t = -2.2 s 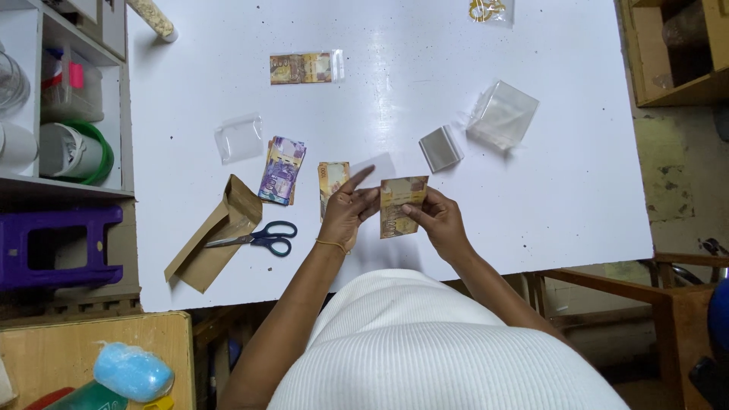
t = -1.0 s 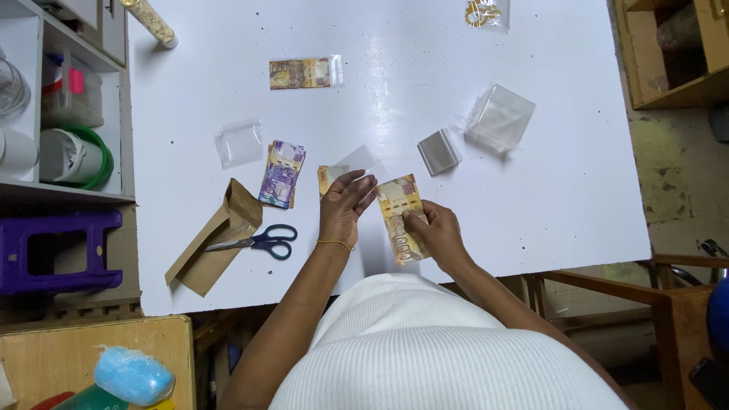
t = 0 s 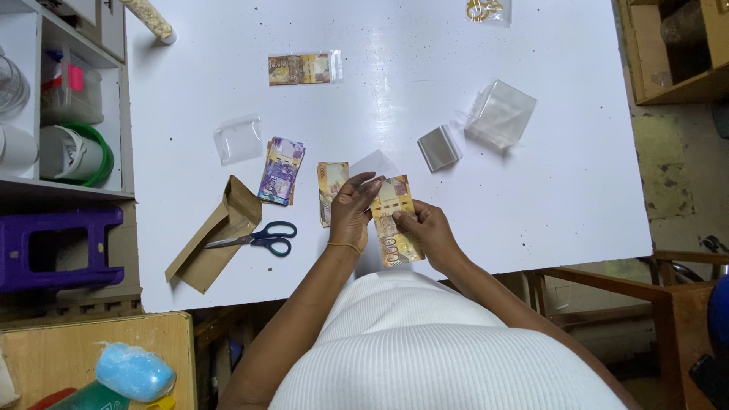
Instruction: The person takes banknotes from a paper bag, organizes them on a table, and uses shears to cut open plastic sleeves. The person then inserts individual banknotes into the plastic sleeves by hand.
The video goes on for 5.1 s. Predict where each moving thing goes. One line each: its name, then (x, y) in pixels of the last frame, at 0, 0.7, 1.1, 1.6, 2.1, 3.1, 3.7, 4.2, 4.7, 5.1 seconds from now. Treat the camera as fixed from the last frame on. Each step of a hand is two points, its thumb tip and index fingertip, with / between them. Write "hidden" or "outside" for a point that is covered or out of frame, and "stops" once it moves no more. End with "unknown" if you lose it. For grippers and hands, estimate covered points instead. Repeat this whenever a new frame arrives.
brown 1000 banknote: (395, 221) (403, 238) (405, 239) (400, 227) (401, 225) (391, 213) (397, 209) (398, 206) (433, 207) (432, 201)
clear plastic sleeve: (370, 173) (381, 187) (383, 188) (388, 186) (387, 188) (377, 193) (379, 185) (369, 173) (295, 144) (212, 141)
left hand: (380, 183)/(373, 173) (394, 197)/(380, 149) (396, 209)/(383, 154) (386, 189)/(379, 154) (384, 188)/(375, 157) (373, 191)/(363, 165) (367, 187)/(370, 170) (348, 175)/(357, 159) (263, 148)/(269, 137) (182, 146)/(184, 142)
right hand: (389, 216)/(386, 212) (390, 217)/(400, 218) (392, 217)/(402, 221) (394, 214)/(404, 221) (396, 213)/(401, 216) (401, 218)/(402, 220) (406, 211)/(412, 220) (408, 215)/(410, 215) (442, 218)/(444, 210) (447, 164)/(429, 150)

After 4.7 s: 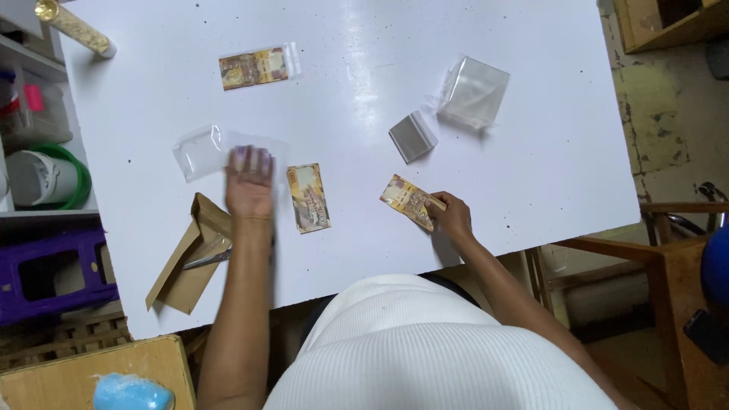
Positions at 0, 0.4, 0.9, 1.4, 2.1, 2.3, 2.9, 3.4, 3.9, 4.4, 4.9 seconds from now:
brown 1000 banknote: (411, 203) (407, 200) (407, 200) (407, 200) (407, 200) (407, 200) (403, 197) (396, 226) (349, 252) (369, 223) (350, 235)
clear plastic sleeve: (257, 155) (173, 160) (147, 186) (155, 196) stops
clear plastic sleeve: hidden hidden hidden (423, 118) (346, 175) (339, 176) (319, 179) (318, 181) (314, 178) (315, 181) (326, 182)
clear plastic sleeve: hidden hidden hidden hidden (387, 193) (447, 172) (466, 164) stops
left hand: (226, 162)/(231, 148) (143, 168)/(146, 162) (122, 198)/(129, 185) (145, 209)/(105, 214) (342, 170)/(346, 172) (328, 175)/(328, 182) (324, 196)/(283, 176) (320, 199)/(294, 182) (297, 183)/(317, 186) (316, 184)/(300, 178) (291, 178)/(327, 175)
right hand: (424, 211)/(425, 201) (423, 154)/(403, 141) (429, 154)/(420, 125) (441, 124)/(439, 104) (399, 158)/(381, 170) (467, 145)/(456, 152) (407, 212)/(418, 192) (388, 214)/(393, 206) (355, 242)/(351, 237) (370, 206)/(372, 201) (359, 230)/(357, 218)

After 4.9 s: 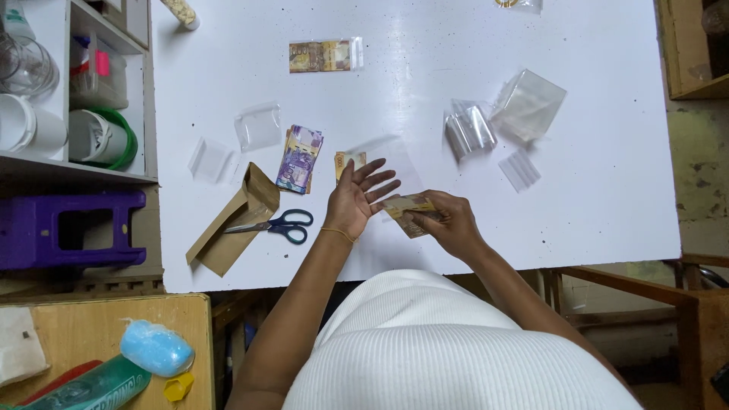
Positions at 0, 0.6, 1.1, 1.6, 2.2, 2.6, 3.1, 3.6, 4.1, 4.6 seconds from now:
brown 1000 banknote: (411, 212) (424, 210) (421, 220) (418, 220) (417, 212) (415, 202) (410, 197) (406, 191) (392, 169) (339, 74)
clear plastic sleeve: (382, 166) (386, 179) (375, 155) (376, 161) (405, 174) (407, 189) (407, 194) (408, 193) (397, 171) (345, 73)
left hand: (350, 158)/(383, 161) (395, 185)/(391, 163) (386, 174)/(375, 160) (394, 176)/(383, 161) (410, 193)/(400, 166) (413, 189)/(398, 157) (399, 177)/(392, 158) (399, 179)/(393, 177) (374, 167)/(366, 177) (347, 134)/(327, 130)
right hand: (409, 216)/(408, 204) (416, 210)/(416, 208) (408, 211)/(413, 220) (407, 210)/(410, 218) (414, 200)/(417, 207) (421, 198)/(423, 207) (426, 200)/(435, 210) (426, 205)/(430, 210) (433, 200)/(435, 193) (469, 204)/(468, 194)

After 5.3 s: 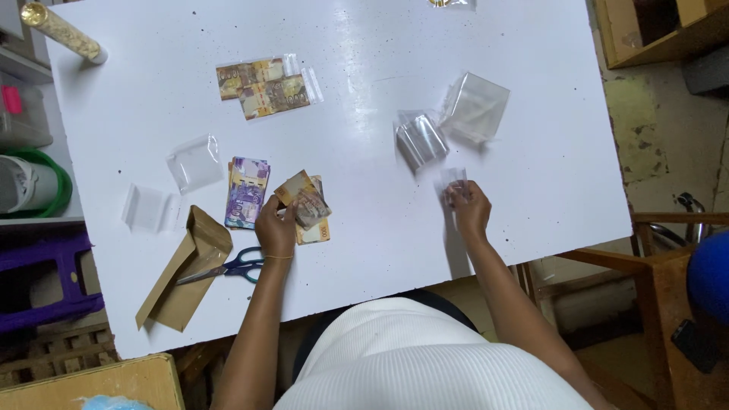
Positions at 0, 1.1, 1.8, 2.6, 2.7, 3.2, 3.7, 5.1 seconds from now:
clear plastic sleeve: (454, 186) (399, 198) (360, 213) (332, 198) (320, 199) (332, 197) stops
brown 1000 banknote: (303, 198) (365, 227) (354, 275) (383, 239) (385, 240) (381, 248) (386, 249) (392, 245)
left hand: (294, 204)/(288, 202) (360, 219)/(359, 208) (373, 232)/(382, 217) (338, 197)/(338, 198) (339, 199)/(334, 202) (348, 198)/(344, 202) (344, 200)/(342, 198) (330, 199)/(330, 196)
right hand: (449, 192)/(450, 187) (407, 213)/(400, 205) (379, 228)/(378, 232) (385, 215)/(383, 213) (388, 216)/(385, 215) (386, 223)/(385, 229) (391, 224)/(387, 223) (399, 225)/(405, 193)

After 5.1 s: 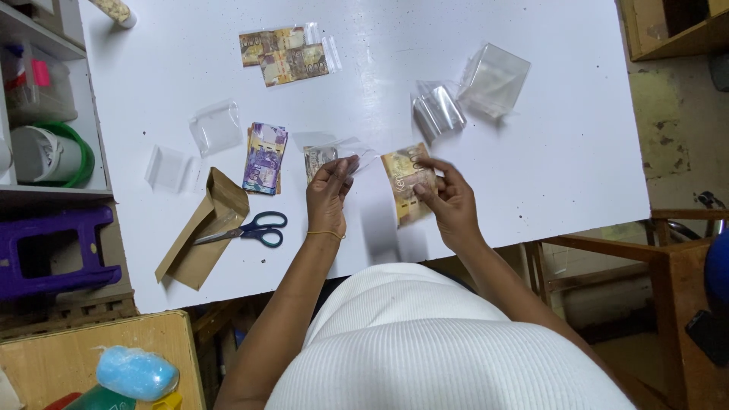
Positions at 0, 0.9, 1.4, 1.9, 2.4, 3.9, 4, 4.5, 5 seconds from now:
clear plastic sleeve: (345, 157) (348, 153) (371, 165) (373, 168) (350, 161) (359, 169) (364, 167) (369, 168) (371, 166)
brown 1000 banknote: (410, 183) (400, 200) (400, 204) (398, 204) (407, 195) (398, 226) (397, 227) (400, 228) (396, 214)
left hand: (346, 161)/(347, 160) (368, 165)/(367, 162) (386, 188)/(382, 165) (385, 175)/(391, 165) (365, 165)/(364, 162) (377, 181)/(381, 162) (371, 174)/(379, 161) (371, 171)/(379, 154) (377, 181)/(371, 151)
right hand: (414, 185)/(421, 155) (393, 198)/(393, 192) (397, 190)/(394, 179) (396, 193)/(393, 196) (408, 180)/(404, 183) (384, 202)/(395, 199) (387, 204)/(397, 196) (385, 204)/(393, 196) (387, 198)/(390, 202)

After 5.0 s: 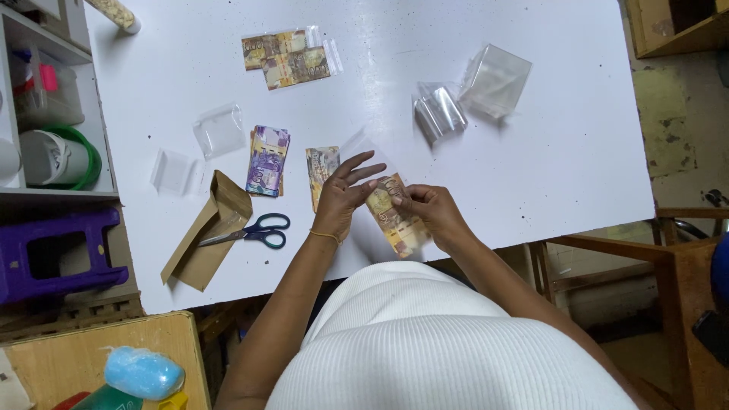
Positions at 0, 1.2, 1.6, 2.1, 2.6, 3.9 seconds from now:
clear plastic sleeve: (371, 167) (382, 185) (386, 181) (384, 179) (385, 182) (279, 84)
brown 1000 banknote: (396, 215) (387, 193) (389, 186) (382, 179) (380, 179) (273, 84)
left hand: (378, 182)/(372, 152) (387, 192)/(370, 163) (392, 196)/(374, 168) (396, 202)/(381, 178) (382, 189)/(379, 190) (341, 187)/(335, 167)
right hand: (388, 199)/(391, 202) (404, 197)/(408, 200) (403, 192)/(412, 201) (403, 192)/(412, 200) (402, 191)/(413, 199) (374, 193)/(377, 166)

